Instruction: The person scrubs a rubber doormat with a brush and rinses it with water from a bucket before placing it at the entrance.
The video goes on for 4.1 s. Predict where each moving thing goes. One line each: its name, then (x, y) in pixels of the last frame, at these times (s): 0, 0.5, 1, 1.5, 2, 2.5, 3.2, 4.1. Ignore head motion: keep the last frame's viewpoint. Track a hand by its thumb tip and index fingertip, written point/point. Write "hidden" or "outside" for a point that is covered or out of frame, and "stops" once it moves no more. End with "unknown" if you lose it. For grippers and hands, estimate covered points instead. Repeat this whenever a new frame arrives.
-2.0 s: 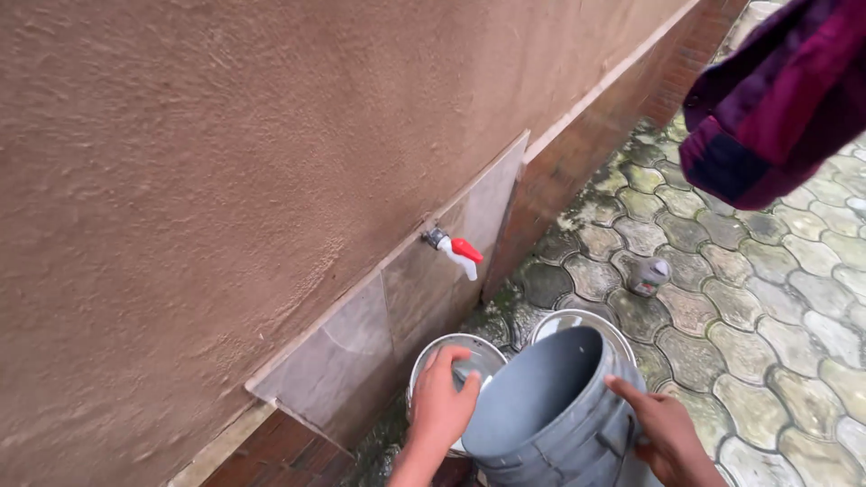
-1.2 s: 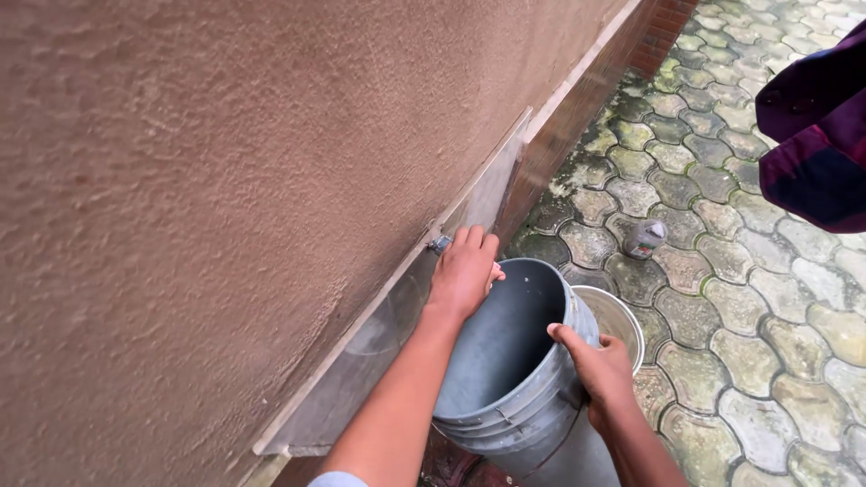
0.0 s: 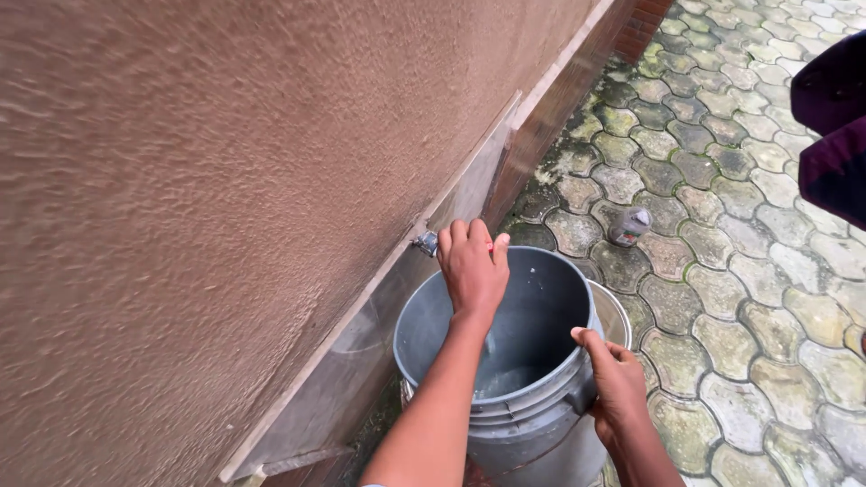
grey plastic bucket: (507, 363) (529, 367) (625, 360) (763, 344) (766, 389) (716, 486) (735, 411) (694, 376)
red tap handle: (489, 246) (491, 262) (685, 24) stops
left hand: (505, 239)/(487, 242) (498, 263)/(486, 262) (515, 325)/(488, 323) (626, 327)/(607, 296) (642, 365)/(620, 351) (566, 461)/(528, 430) (541, 396)/(518, 384) (516, 415)/(496, 394)
right hand: (578, 332)/(586, 344) (614, 356)/(616, 359) (757, 420)/(720, 408) outside outside (741, 446)/(794, 453) (627, 353)/(704, 355) (594, 361)/(657, 339)

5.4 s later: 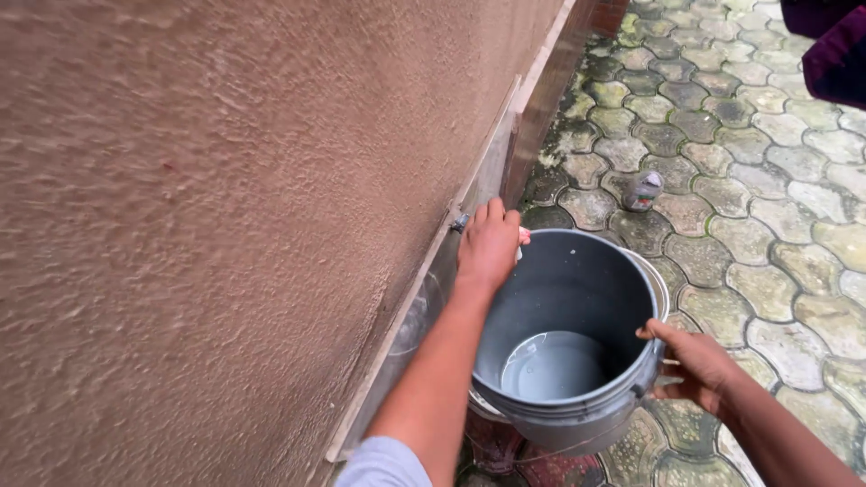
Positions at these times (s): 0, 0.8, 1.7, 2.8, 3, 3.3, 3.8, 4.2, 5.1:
grey plastic bucket: (566, 338) (572, 320) (582, 351) (575, 352) (577, 352) (571, 356) (583, 357) (578, 361) (568, 363)
red tap handle: (522, 234) hidden (505, 216) hidden hidden hidden hidden hidden hidden
left hand: (525, 237)/(509, 223) (519, 216)/(508, 216) (509, 258)/(492, 206) (532, 257)/(493, 209) (535, 252)/(498, 215) (530, 245)/(504, 221) (517, 233)/(498, 220) (513, 240)/(499, 224) (521, 245)/(508, 227)
right hand: (649, 325)/(637, 340) (651, 326)/(645, 335) (643, 341)/(644, 352) (621, 325)/(621, 336) (623, 325)/(623, 337) (618, 328)/(619, 340) (626, 336)/(639, 353) (621, 341)/(624, 357) (611, 343)/(614, 364)

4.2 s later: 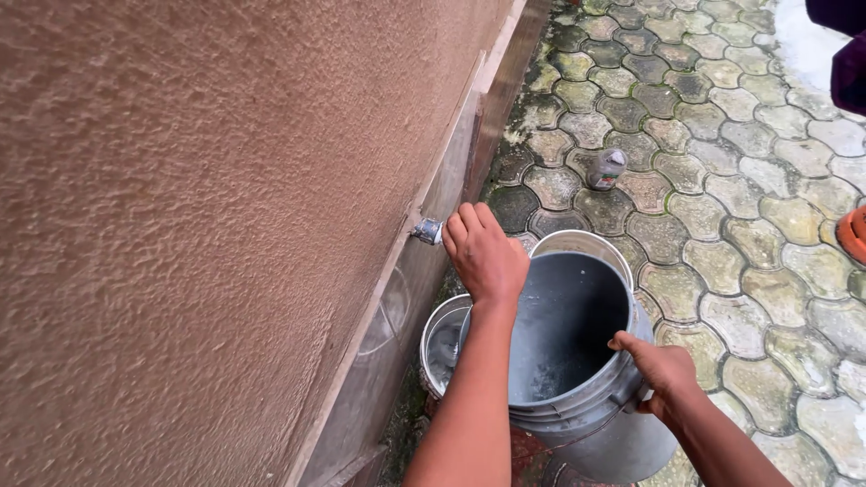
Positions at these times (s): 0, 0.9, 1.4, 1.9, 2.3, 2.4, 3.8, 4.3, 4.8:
grey plastic bucket: (571, 358) (560, 362) (552, 353) (571, 364) (631, 389) (656, 375) outside outside outside
left hand: (502, 236)/(486, 219) (510, 241)/(496, 223) (535, 248)/(511, 234) (539, 230)/(518, 224) (540, 201)/(533, 196) (567, 197)/(562, 165) outside outside outside
right hand: (615, 337)/(618, 353) (605, 341)/(609, 361) (610, 345)/(621, 363) (648, 374)/(662, 386) (736, 429)/(744, 446) (777, 431)/(778, 445) outside outside outside

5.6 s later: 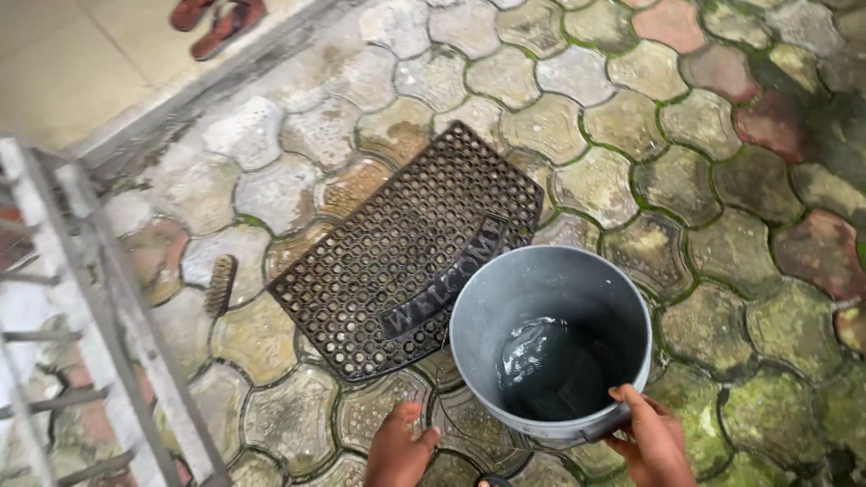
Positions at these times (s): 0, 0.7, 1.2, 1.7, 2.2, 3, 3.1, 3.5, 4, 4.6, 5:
grey plastic bucket: (551, 345) (591, 406) (596, 354) stops
black rubber welcome doormat: (403, 254) (403, 254) (403, 254) (403, 254) (420, 235) (425, 234) (424, 229) (421, 231) (415, 238) (395, 189) (354, 227)
left hand: (435, 430)/(418, 408) (507, 399)/(486, 358) (440, 382)/(426, 372) (379, 386)/(367, 382) (360, 361)/(348, 358) (363, 329)/(346, 345) (354, 329)/(346, 346) (342, 318)/(341, 332) (344, 300)/(341, 299) (345, 226)/(333, 186) (306, 251)/(312, 197)
right hand: (620, 388)/(617, 395) (656, 446)/(653, 454) (523, 352)/(535, 325) (451, 341)/(453, 350) (414, 295)/(415, 306) (413, 302)/(413, 312) (411, 304)/(410, 314) (415, 290)/(411, 299) (469, 252)/(462, 257) (363, 250)/(397, 194) (303, 288)/(371, 225)

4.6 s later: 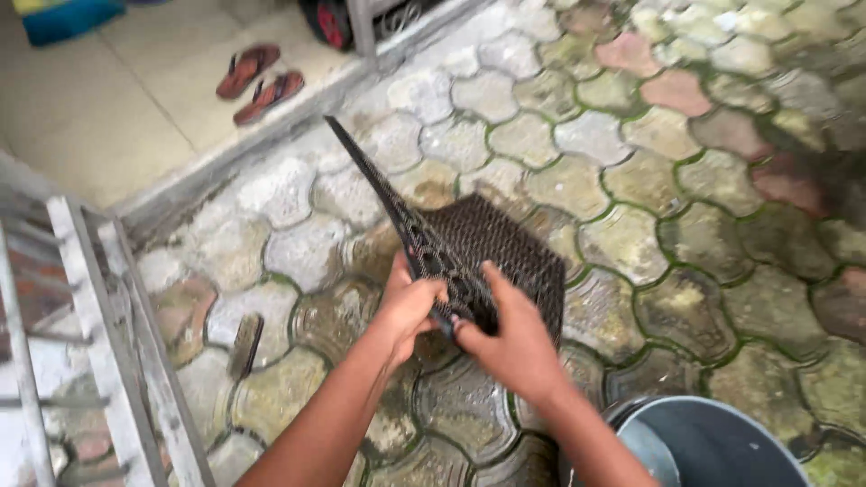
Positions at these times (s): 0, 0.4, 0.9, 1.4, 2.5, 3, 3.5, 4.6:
grey plastic bucket: (704, 446) (704, 446) (704, 446) (704, 446) (704, 446) outside (575, 475) (568, 478)
black rubber welcome doormat: (471, 254) (446, 295) (454, 226) (518, 279) (564, 323) (575, 333) (584, 324) (574, 331)
left hand: (442, 293)/(424, 252) (427, 322)/(427, 265) (462, 290)/(477, 246) (499, 320)/(510, 290) (572, 306)/(567, 297) (609, 307)/(596, 296) (631, 311)/(622, 298) (622, 313)/(617, 309)
right hand: (465, 320)/(498, 262) (435, 365)/(488, 294) (441, 358)/(520, 258) (464, 381)/(546, 315) (659, 336)/(665, 312) (775, 486)/outside outside outside

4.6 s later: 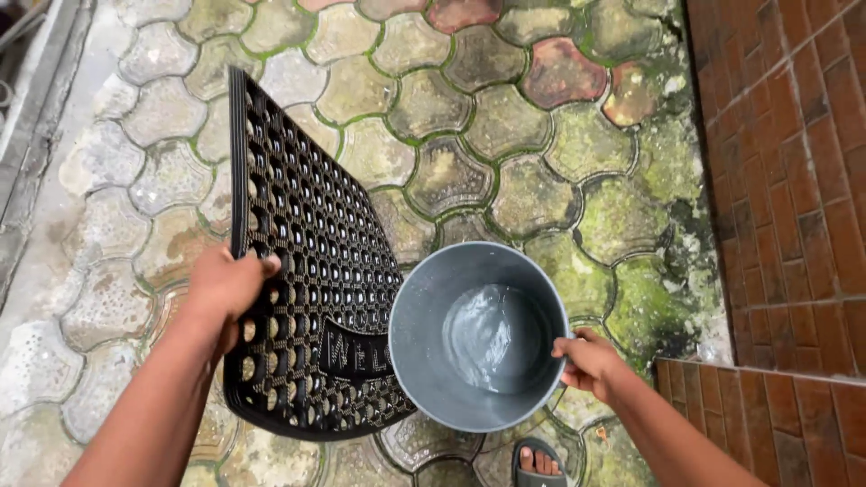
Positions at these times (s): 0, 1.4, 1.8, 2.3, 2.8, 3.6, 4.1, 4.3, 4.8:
grey plastic bucket: (479, 337) (572, 168) (520, 194) (488, 183) (480, 194) (481, 191) (460, 190) (491, 202) (498, 177)
black rubber welcome doormat: (314, 277) (354, 265) (352, 276) (336, 280) (325, 277) (339, 287) (325, 281) (333, 271) (350, 283)
left hand: (274, 260)/(272, 258) (384, 295)/(364, 288) (398, 291)/(388, 291) (396, 293)/(394, 296) (343, 286)/(353, 306) (377, 284)/(374, 288) (362, 288)/(363, 302) (351, 279)/(364, 307) (391, 298)/(385, 300)
right hand: (556, 350)/(566, 334) (523, 152)/(617, 97) (417, 210)/(520, 134) (357, 226)/(450, 142) (395, 198)/(492, 132) (364, 230)/(450, 142) (416, 159)/(516, 112) (426, 179)/(526, 129) (391, 205)/(488, 139)

